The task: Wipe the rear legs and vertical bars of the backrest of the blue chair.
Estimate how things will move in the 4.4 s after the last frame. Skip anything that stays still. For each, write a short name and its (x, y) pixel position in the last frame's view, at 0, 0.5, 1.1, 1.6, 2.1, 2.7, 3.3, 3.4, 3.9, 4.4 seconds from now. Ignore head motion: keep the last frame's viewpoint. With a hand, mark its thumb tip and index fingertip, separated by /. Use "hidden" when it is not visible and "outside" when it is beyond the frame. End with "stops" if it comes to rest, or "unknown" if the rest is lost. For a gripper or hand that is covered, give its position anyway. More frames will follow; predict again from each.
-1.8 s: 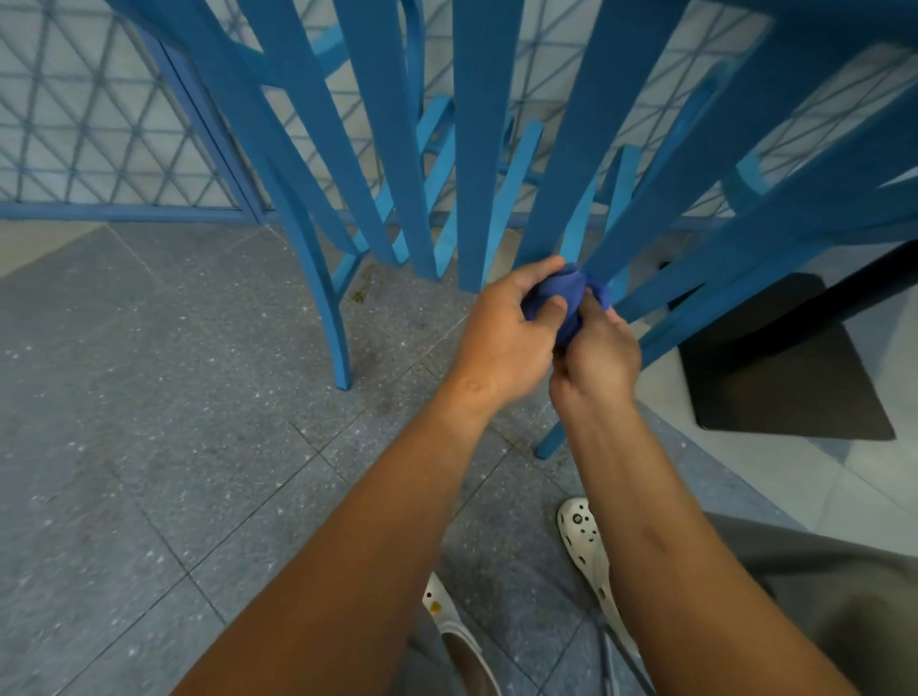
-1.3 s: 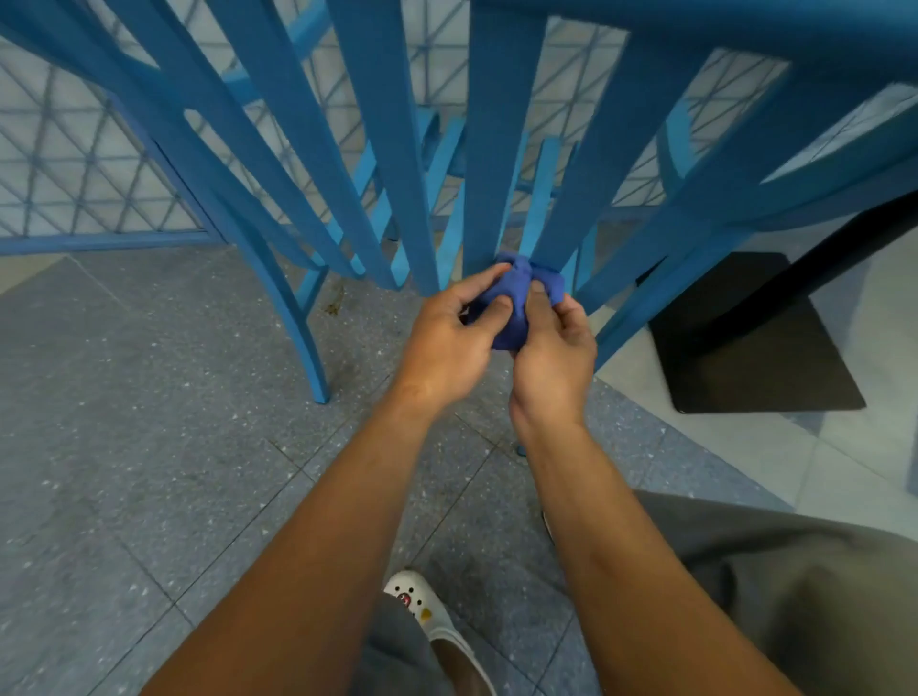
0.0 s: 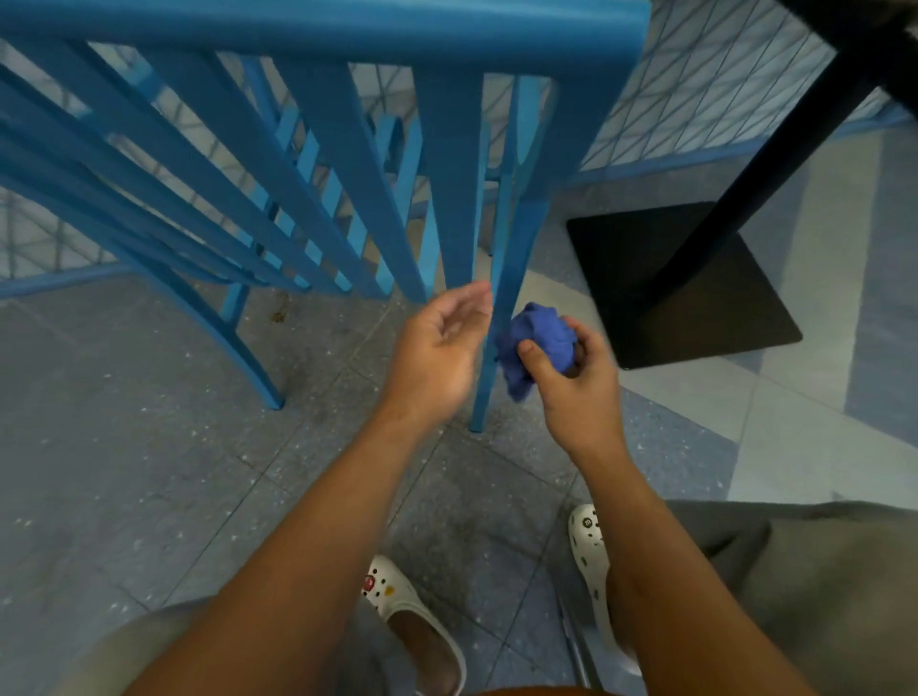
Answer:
blue cleaning cloth: (536, 342) (530, 286) (517, 297) (519, 272) (522, 250) (500, 320) (492, 371) (493, 357) (497, 355) (490, 382)
left hand: (483, 304)/(490, 284) (497, 232)/(510, 211) (466, 240)/(504, 230) (462, 234)/(498, 249) (487, 245)/(487, 260) (471, 297)/(500, 309) (471, 299)/(492, 315) (474, 298)/(500, 315) (488, 308)/(500, 314) (493, 327)/(494, 331)
right hand: (523, 345)/(557, 319) (517, 289)/(538, 291) (515, 291)/(523, 293) (508, 261)/(529, 265) (517, 239)/(539, 243) (492, 318)/(508, 313) (481, 369)/(495, 375) (486, 355)/(506, 357) (484, 358)/(501, 349) (482, 383)/(496, 382)

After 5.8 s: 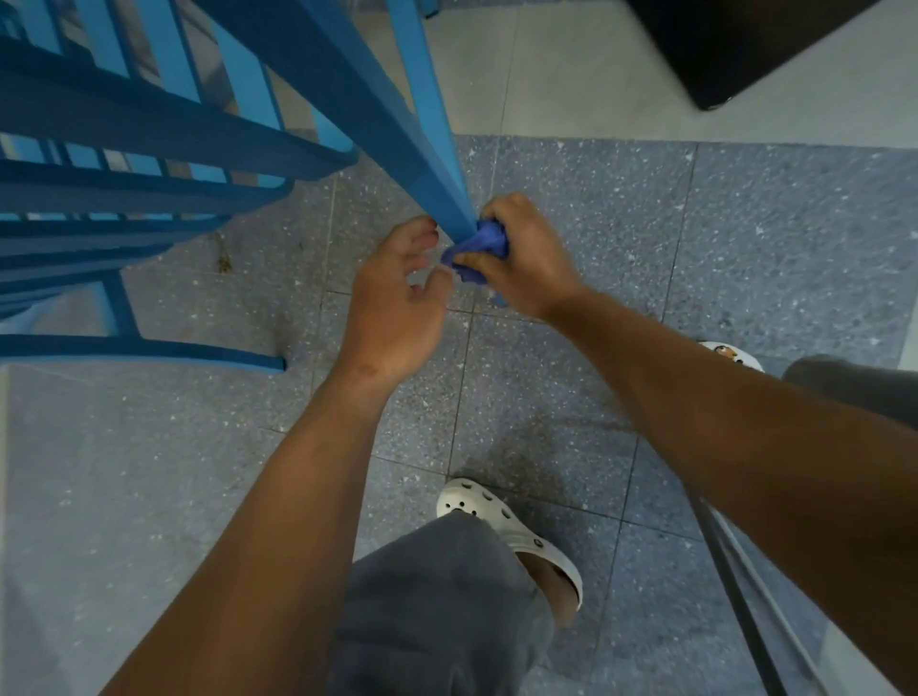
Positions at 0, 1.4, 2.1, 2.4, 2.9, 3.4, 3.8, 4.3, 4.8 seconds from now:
blue cleaning cloth: (479, 248) (479, 242) (499, 281) (506, 296) (508, 298) (511, 294) (505, 293) (499, 289) (465, 217)
left hand: (444, 265)/(447, 218) (457, 282)/(477, 213) (474, 327)/(475, 247) (480, 320)/(471, 246) (481, 308)/(470, 245) (477, 247)/(470, 249) (477, 248)/(468, 241) (461, 239)/(461, 241) (428, 208)/(444, 188)
right hand: (457, 258)/(484, 244) (459, 260)/(483, 228) (479, 293)/(506, 272) (497, 306)/(512, 283) (505, 302)/(509, 296) (508, 305)/(509, 293) (501, 299)/(512, 289) (499, 296)/(509, 281) (431, 217)/(470, 201)

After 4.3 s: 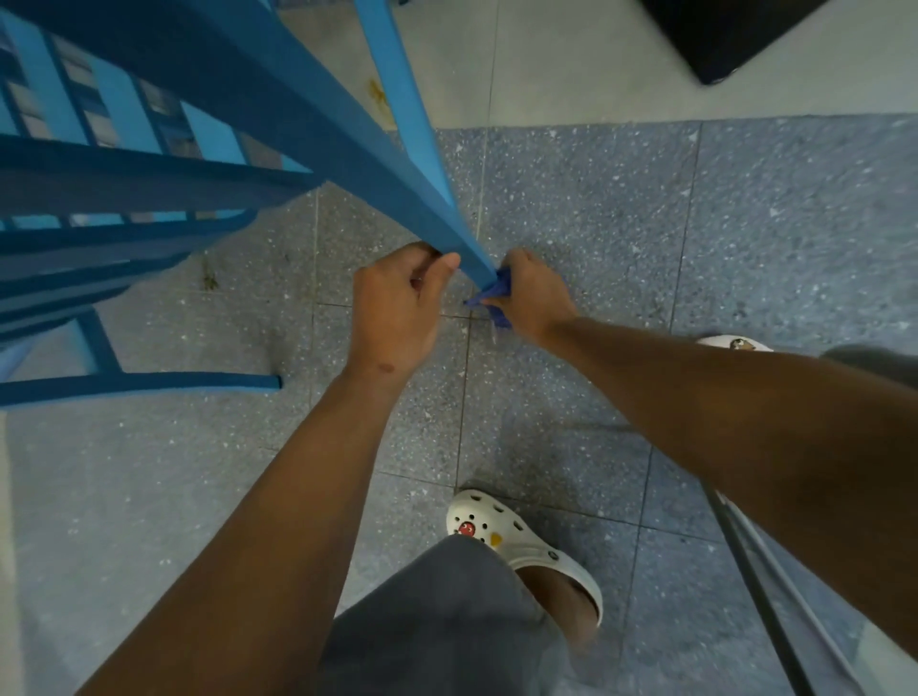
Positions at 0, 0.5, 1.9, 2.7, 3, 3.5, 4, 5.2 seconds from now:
blue cleaning cloth: (496, 294) (450, 232) hidden hidden outside outside outside outside
blue slatted armchair: (158, 179) (158, 179) hidden outside outside outside outside outside
left hand: (450, 250)/(451, 251) (405, 230)/(423, 203) unknown
right hand: (497, 301)/(506, 285) (411, 235)/(454, 213) unknown

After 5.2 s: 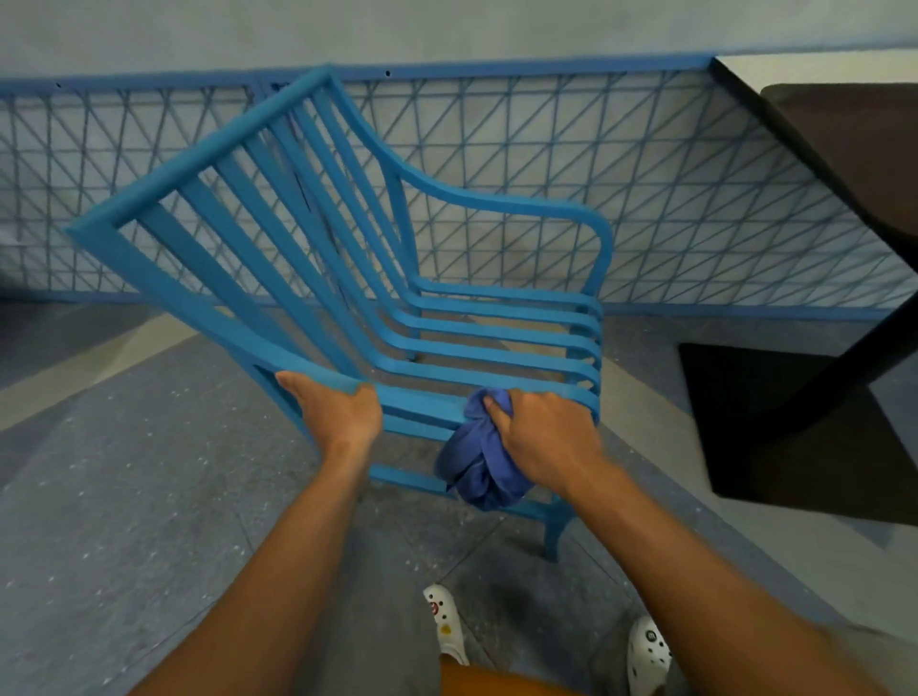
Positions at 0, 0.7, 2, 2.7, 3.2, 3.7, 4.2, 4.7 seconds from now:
blue cleaning cloth: (480, 453) (456, 413) (580, 311) (636, 300) (659, 330) (629, 229) (747, 98) outside
blue slatted armchair: (402, 330) (453, 304) (464, 299) (469, 290) (513, 282) (518, 268) stops
left hand: (363, 385)/(277, 371) (399, 321)/(361, 302) (378, 334)/(368, 283) (366, 344)/(372, 301) (396, 296)/(399, 276) (527, 231)/(524, 219) (717, 80)/(736, 107) outside
right hand: (486, 396)/(510, 419) (460, 362)/(479, 385) (595, 271)/(580, 281) (661, 304)/(666, 281) (678, 295)/(693, 299) (651, 206)/(646, 200) (762, 53)/(767, 10) outside

